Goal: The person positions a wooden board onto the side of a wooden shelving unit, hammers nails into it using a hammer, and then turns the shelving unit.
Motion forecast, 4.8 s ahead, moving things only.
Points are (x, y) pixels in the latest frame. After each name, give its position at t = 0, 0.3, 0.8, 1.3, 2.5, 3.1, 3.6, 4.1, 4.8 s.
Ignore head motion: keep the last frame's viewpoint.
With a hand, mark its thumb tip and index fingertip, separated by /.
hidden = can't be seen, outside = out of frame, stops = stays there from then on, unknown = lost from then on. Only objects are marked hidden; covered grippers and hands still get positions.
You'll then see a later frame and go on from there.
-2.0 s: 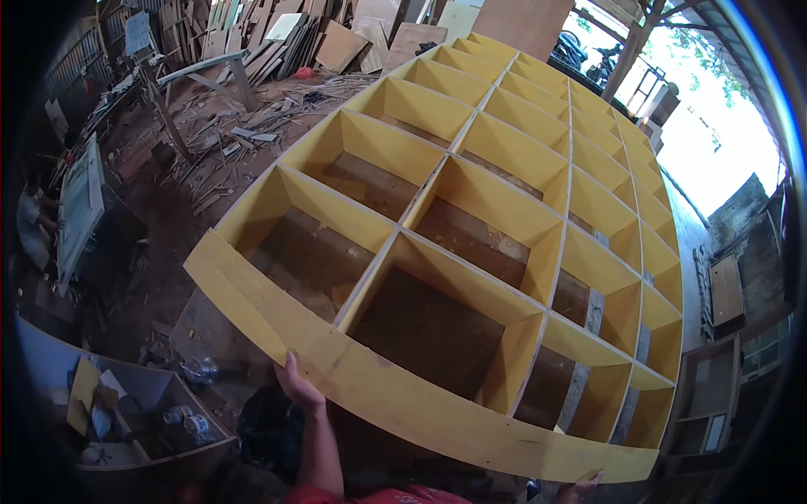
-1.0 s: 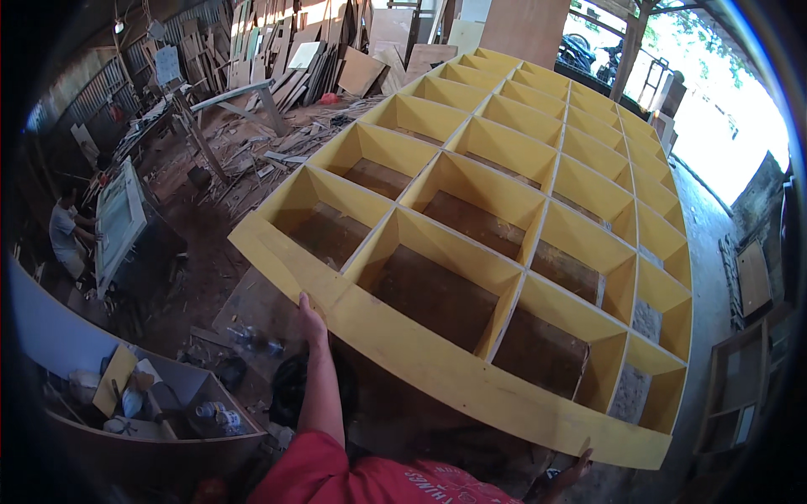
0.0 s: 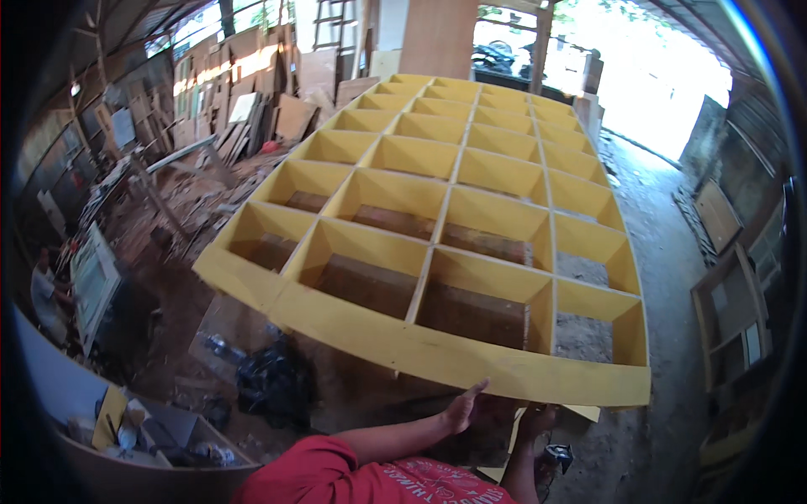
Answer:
yellow wooden shelving unit: (441, 195) (450, 201) (446, 215) stops
ball-peen hammer: hidden hidden hidden hidden (441, 407) (462, 425) (489, 434) (501, 421) (499, 424)
left hand: (492, 384)/(505, 386) (482, 382)/(495, 381) (477, 383)/(485, 380) (470, 385)/(479, 381) (354, 383)/(354, 377) (398, 408)/(401, 401) (506, 394)/(513, 375) (525, 402)/(546, 345) (525, 399)/(545, 343)
right hand: (539, 396)/(544, 393) (530, 396)/(537, 393) (514, 395)/(521, 390) (495, 402)/(512, 392) (465, 427)/(473, 415) (463, 454)/(473, 438) (494, 446)/(502, 442) (505, 442)/(514, 431) (506, 442)/(518, 434)

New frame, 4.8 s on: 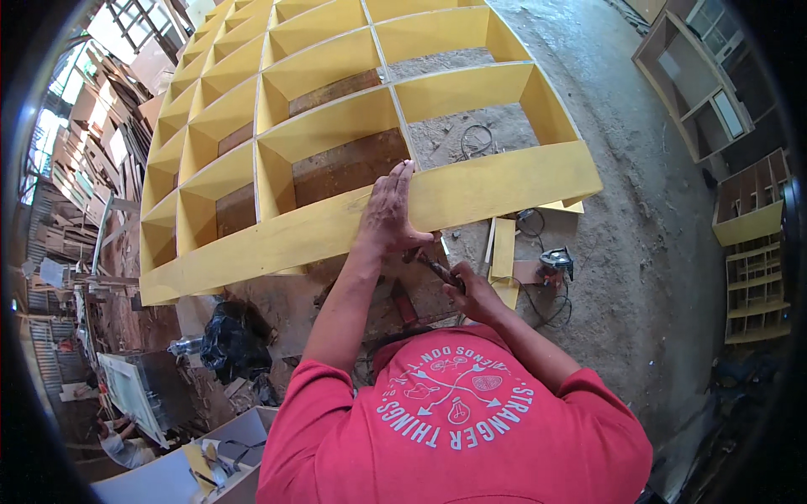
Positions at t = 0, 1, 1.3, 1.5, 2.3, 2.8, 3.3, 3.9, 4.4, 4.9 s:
ball-peen hammer: (435, 267) (443, 270) (490, 260) (498, 247) (475, 229) (475, 229) (475, 230) (463, 211) (468, 196) (492, 208)
left hand: (429, 234)/(409, 162) (428, 230)/(409, 163) (427, 209)/(402, 160) (396, 189)/(390, 170) (426, 213)/(426, 206) (425, 214)/(429, 205) (432, 218)/(433, 212) (432, 219)/(432, 214) (435, 220)/(431, 217) (422, 236)/(424, 176)
right hand: (446, 288)/(456, 273) (463, 293)/(471, 278) (493, 291)/(498, 279) (507, 276)/(507, 263) (490, 257)/(492, 251) (489, 258)/(491, 253) (489, 260)/(492, 252) (503, 238)/(496, 204) (498, 241)/(493, 209) (512, 246)/(511, 217)

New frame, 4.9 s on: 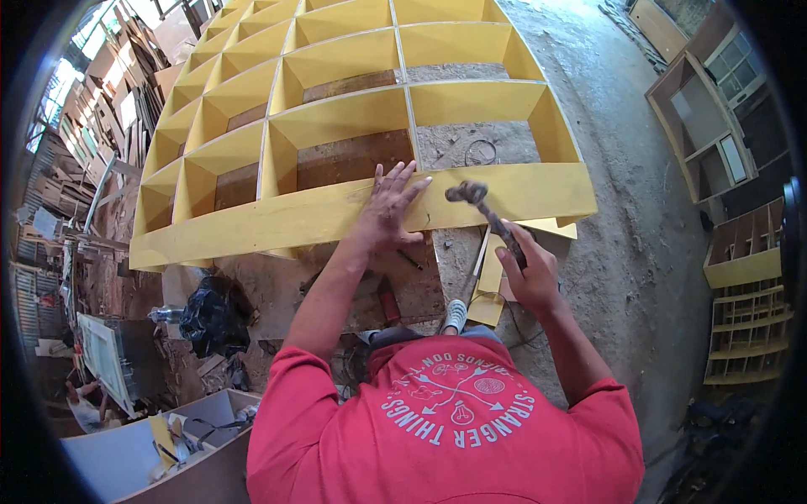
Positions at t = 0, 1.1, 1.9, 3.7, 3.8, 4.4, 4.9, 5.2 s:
ball-peen hammer: (488, 215) (434, 270) (440, 271) (442, 201) (443, 204) (457, 189) (512, 162) (472, 182)
right hand: (502, 253)/(505, 225) (459, 286)/(463, 276) (453, 287)/(460, 276) (488, 238)/(484, 209) (489, 237)/(485, 208) (503, 224)/(498, 192) (516, 229)/(520, 194) (513, 230)/(508, 204)

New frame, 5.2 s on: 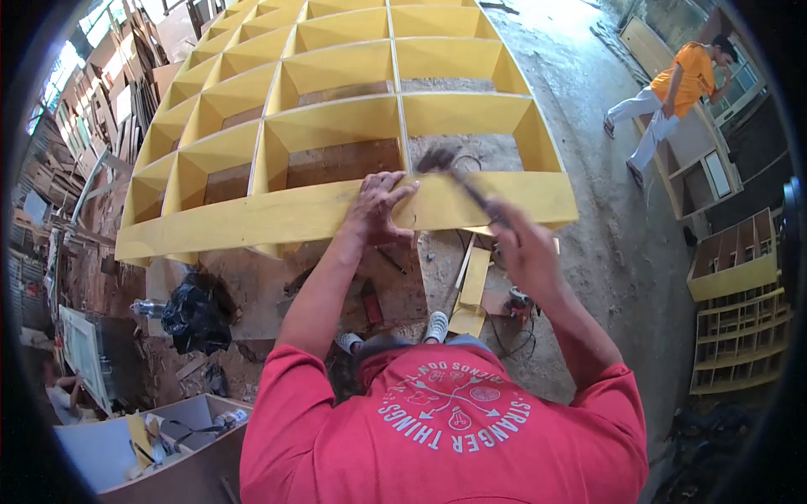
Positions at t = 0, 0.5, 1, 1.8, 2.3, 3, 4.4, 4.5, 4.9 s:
ball-peen hammer: (460, 181) (561, 177) (443, 227) (443, 215) (458, 221) (468, 218) (448, 221) stops
left hand: (405, 236)/(413, 186) (409, 232)/(419, 182) (401, 229)/(421, 183) (405, 232)/(416, 181) (275, 287)/(274, 284) (213, 304)/(198, 305) (201, 286)/(196, 277) (198, 288)/(193, 278) (196, 312)/(195, 307)
right hand: (498, 228)/(494, 204) (505, 236)/(521, 202) (480, 266)/(478, 240) (469, 255)/(472, 227) (460, 253)/(469, 248) (459, 252)/(473, 250) (438, 250)/(450, 247) (438, 251)/(447, 248) (443, 256)/(453, 253)

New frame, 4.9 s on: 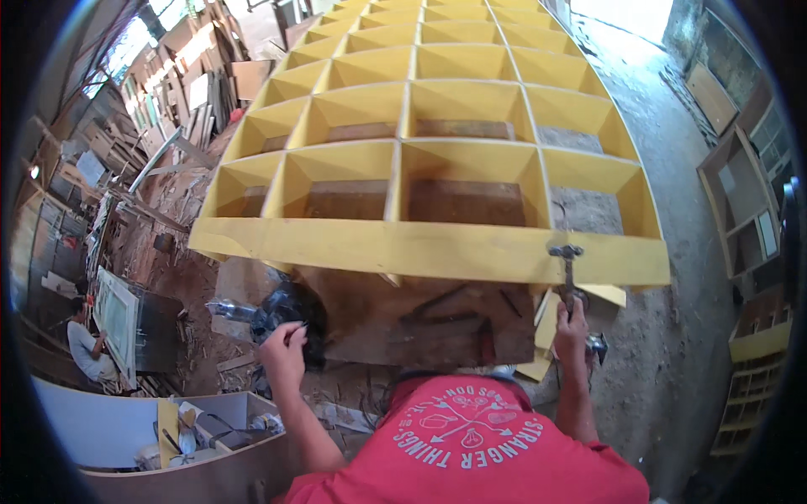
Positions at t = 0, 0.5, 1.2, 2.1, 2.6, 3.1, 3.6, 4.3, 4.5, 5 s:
ball-peen hammer: (569, 275) (562, 267) (594, 258) (580, 232) (577, 229) (591, 227) (632, 214) (593, 230) (678, 217) (604, 242)
small metal nail: (304, 328) (475, 298) (551, 222) (554, 226) (549, 230) (537, 225) (550, 230) stops
left hand: (302, 331)/(301, 326) (481, 306)/(476, 303) (543, 226)/(542, 220) (546, 230)/(545, 225) (541, 231)/(539, 228) (522, 219)/(524, 210) (526, 213)/(509, 227) (525, 214)/(506, 229) unknown
right hand: (563, 303)/(569, 300) (568, 297)/(569, 290) (599, 289)/(600, 280) (596, 264)/(600, 239) (594, 264)/(597, 243) (597, 283)/(601, 257) (626, 275)/(643, 244) (610, 273)/(621, 240) (638, 267)/(643, 255) (606, 280)/(612, 272)

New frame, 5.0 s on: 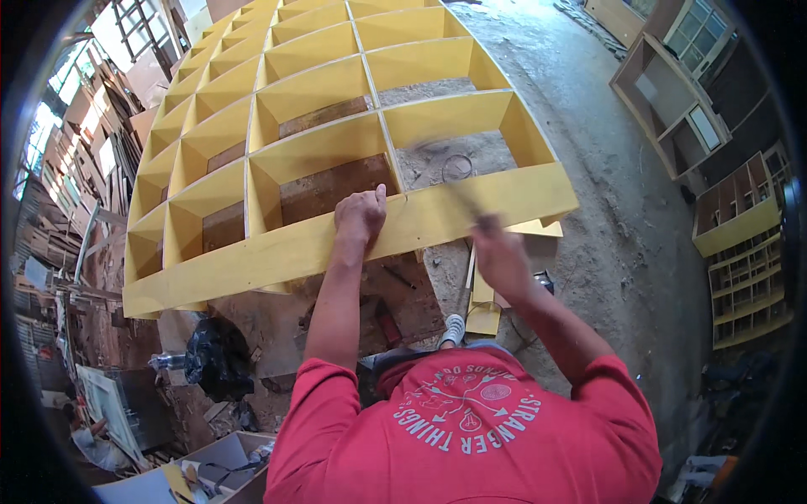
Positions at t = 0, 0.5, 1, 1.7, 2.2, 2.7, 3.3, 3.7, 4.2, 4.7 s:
ball-peen hammer: (459, 192) (433, 211) (435, 196) (476, 189) (490, 214) (563, 234) (589, 221) (578, 222) (571, 223) (580, 219)
small metal nail: hidden hidden hidden hidden hidden (418, 300) (545, 179) (540, 181) (549, 187) (565, 194)
left hand: (380, 184)/(373, 205) (380, 184)/(373, 205) (377, 186)/(370, 206) (329, 316)/(327, 317) (359, 289)/(359, 277) (419, 307)/(417, 296) (548, 185)/(546, 175) (540, 187)/(537, 177) (548, 195)/(546, 184) (563, 197)/(562, 191)
right hand: (474, 233)/(481, 222) (467, 240)/(479, 233) (463, 231)/(477, 228) (489, 236)/(487, 237) (499, 264)/(498, 269) (559, 279)/(555, 284) (589, 255)/(578, 263) (579, 250)/(569, 261) (576, 253)/(568, 267) (584, 254)/(575, 265)

